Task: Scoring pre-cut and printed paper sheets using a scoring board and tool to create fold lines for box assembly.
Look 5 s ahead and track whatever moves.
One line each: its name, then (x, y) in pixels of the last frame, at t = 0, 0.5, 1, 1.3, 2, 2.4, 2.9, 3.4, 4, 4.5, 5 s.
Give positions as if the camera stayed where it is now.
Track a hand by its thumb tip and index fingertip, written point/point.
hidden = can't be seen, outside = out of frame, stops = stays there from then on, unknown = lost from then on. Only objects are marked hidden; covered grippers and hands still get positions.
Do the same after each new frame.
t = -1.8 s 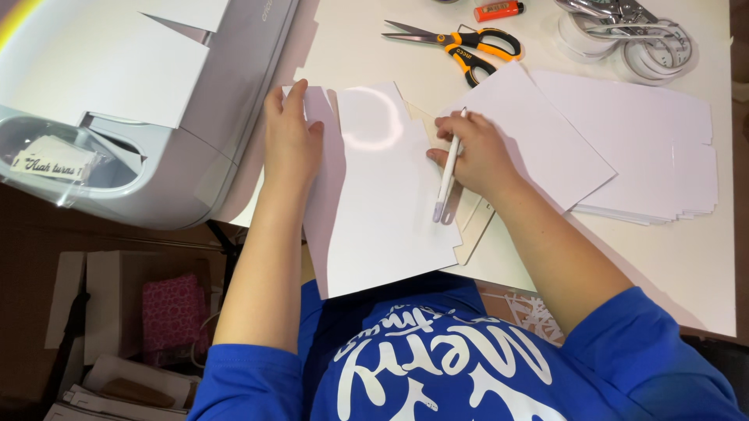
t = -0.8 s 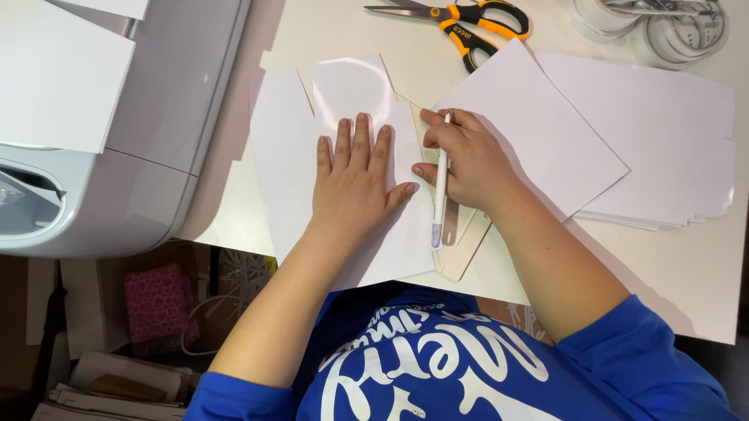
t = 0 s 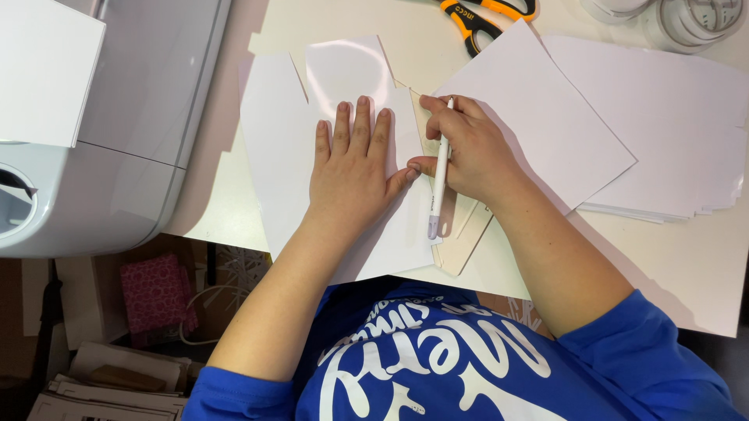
white Cricut scoring stylus: (441, 170) (439, 171) (437, 172) (438, 173) (438, 173) (458, 191) (465, 245) (465, 246) (467, 240) (422, 145) (421, 145)
right hand: (415, 160)/(434, 137) (411, 159)/(429, 135) (412, 157)/(426, 139) (412, 157)/(427, 140) (413, 158)/(427, 140) (437, 180)/(451, 161) (446, 245)/(458, 218) (447, 240)/(455, 218) (445, 236)/(456, 212) (416, 137)/(406, 84) (417, 140)/(415, 108)

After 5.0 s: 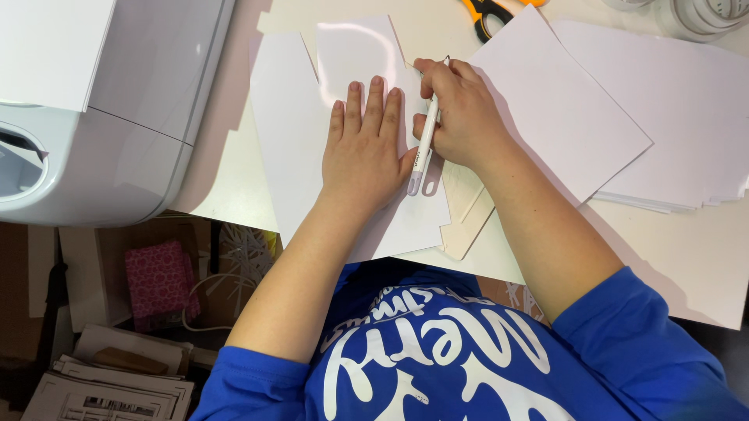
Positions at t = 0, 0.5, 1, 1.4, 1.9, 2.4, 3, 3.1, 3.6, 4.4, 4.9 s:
white Cricut scoring stylus: (428, 127) (464, 155) (474, 232) (472, 232) (533, 108) (466, 73) (483, 133) (491, 157) (518, 232) (455, 75) (478, 163)
left hand: (417, 149)/(394, 91) (423, 146)/(395, 90) (423, 147)/(394, 90) (422, 146)/(394, 90) (423, 147)/(395, 90) (415, 142)/(393, 90) (408, 137)/(391, 89) stops
right hand: (424, 123)/(424, 89) (444, 149)/(456, 125) (451, 228)/(469, 208) (449, 222)/(470, 208) (476, 92)/(457, 97) (415, 68)/(415, 74) (432, 127)/(435, 139) (437, 147)/(438, 157) (458, 227)/(456, 233) (410, 66)/(412, 72) (433, 147)/(438, 158)

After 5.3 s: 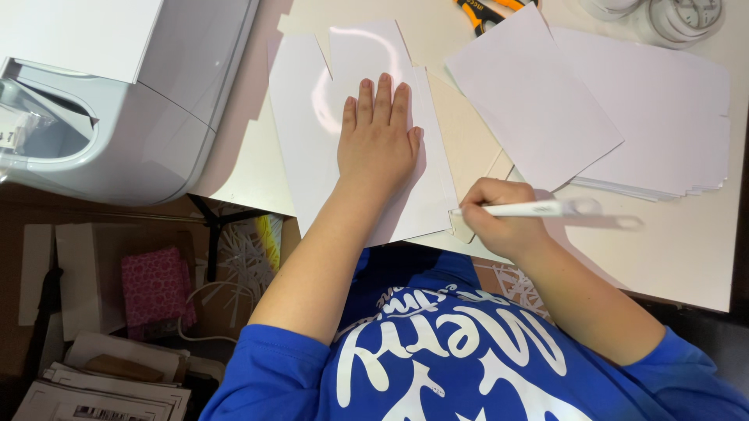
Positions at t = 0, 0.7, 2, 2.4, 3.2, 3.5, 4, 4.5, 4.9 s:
white Cricut scoring stylus: (527, 209) (519, 208) (588, 128) (527, 133) (542, 131) (546, 127) (506, 137) (446, 160) (394, 199)
die-cut box sheet, white with purple print: (359, 137) (364, 132) (382, 130) (390, 133) (405, 132) (405, 132) (397, 121) (443, 97) (386, 88)
plain white rectangular sheet: (534, 99) (534, 99) (511, 110) (467, 105) (473, 88) (470, 91) (466, 98) (460, 106) (385, 129)
left hand: (415, 130)/(400, 86) (383, 226)/(409, 181) (420, 208)/(442, 171) (429, 220)/(450, 180) (433, 229)/(452, 187) (430, 227)/(447, 183) (438, 134)/(423, 96) (414, 93)/(443, 45) (377, 162)/(383, 132)
right hand: (471, 207)/(464, 215) (468, 180)/(471, 161) (563, 121)/(571, 106) (478, 129)/(490, 112) (478, 139)/(491, 123) (488, 125)/(495, 120) (454, 119)/(458, 104) (415, 126)/(442, 100) (358, 189)/(377, 156)

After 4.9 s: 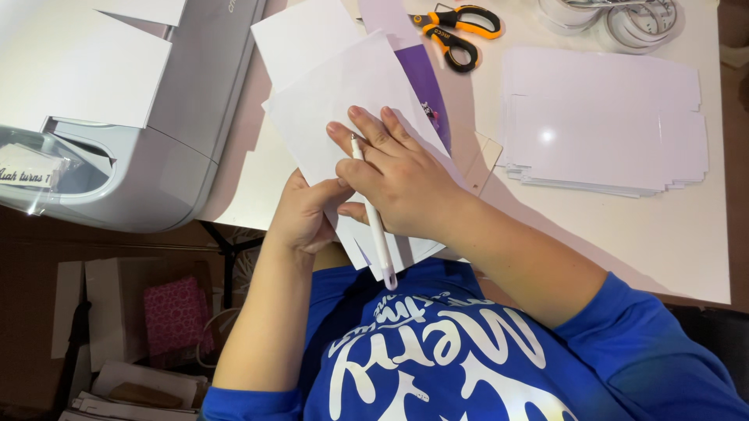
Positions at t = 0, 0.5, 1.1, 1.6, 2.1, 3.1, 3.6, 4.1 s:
white Cricut scoring stylus: (372, 213) (473, 166) (456, 146) (430, 146) (424, 141) (421, 128) (414, 122) (403, 128)
die-cut box sheet, white with purple print: (357, 117) (344, 103) (358, 151) (353, 162) (352, 161) (348, 169) (352, 178) (346, 179)
plain white rectangular sheet: (363, 152) (351, 133) (367, 172) (362, 176) (360, 179) (351, 191) (356, 199) (353, 199)
left hand: (355, 181)/(359, 154) (343, 175)/(323, 144) (425, 256)/(416, 219) (410, 228)/(397, 175) (399, 216)/(395, 169) (419, 190)/(401, 143) (419, 196)/(401, 145) (411, 193)/(396, 146)
right hand: (339, 206)/(352, 176) (440, 145)/(476, 125) (427, 143)/(444, 116) (423, 132)/(433, 123) (418, 126)/(425, 123) (420, 116)/(426, 111) (411, 112)/(416, 102) (418, 121)/(397, 90)

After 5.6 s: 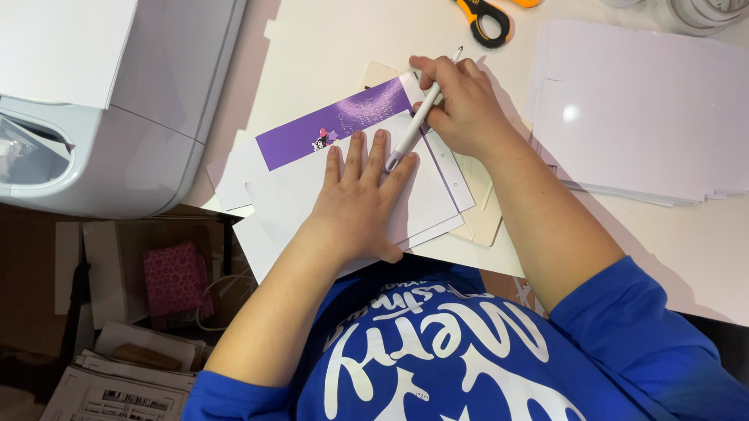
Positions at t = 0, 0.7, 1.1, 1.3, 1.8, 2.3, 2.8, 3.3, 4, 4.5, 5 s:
white Cricut scoring stylus: (423, 110) (423, 121) (424, 119) (427, 119) (434, 123) (433, 120) (431, 120) (426, 133) (490, 192) stops
left hand: (401, 259)/(411, 155) (407, 260)/(416, 158) (425, 243)/(419, 153) (397, 174)/(390, 126) (437, 168)/(404, 128) (436, 169)/(407, 113) (437, 169)/(407, 114) (434, 167)/(407, 113) (441, 173)/(410, 112) stops
right hand: (420, 104)/(413, 69) (416, 114)/(427, 106) (417, 112)/(427, 106) (419, 106)/(430, 103) (425, 101)/(428, 95) (426, 107)/(433, 96) (427, 105)/(432, 96) (420, 107)/(404, 88) (473, 190)/(478, 175) (476, 202)/(459, 173) (471, 214)/(467, 180)

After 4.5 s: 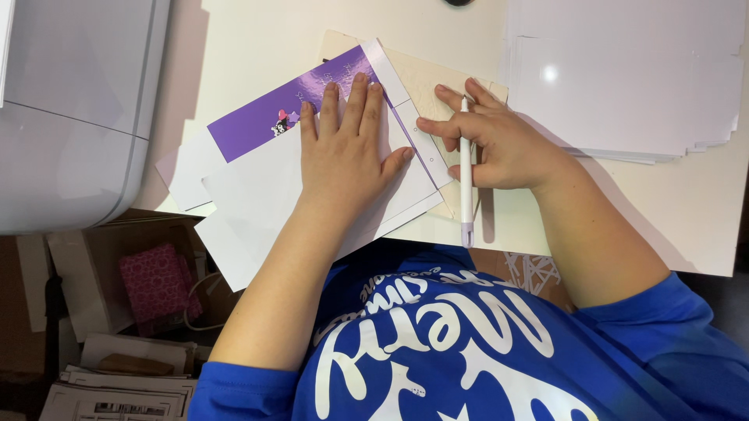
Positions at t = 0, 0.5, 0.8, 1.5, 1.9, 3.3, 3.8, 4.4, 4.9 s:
white Cricut scoring stylus: (466, 172) (464, 170) (460, 177) (451, 117) (403, 90) (489, 144) (487, 184) (426, 36) (440, 61)
right hand: (453, 177)/(432, 147) (448, 190)/(441, 154) (447, 187)/(418, 130) (426, 124)/(426, 79) (394, 82)/(382, 48) (464, 147)/(487, 136) (456, 186)/(451, 141) (372, 35)/(377, 42) (393, 64)/(395, 75)

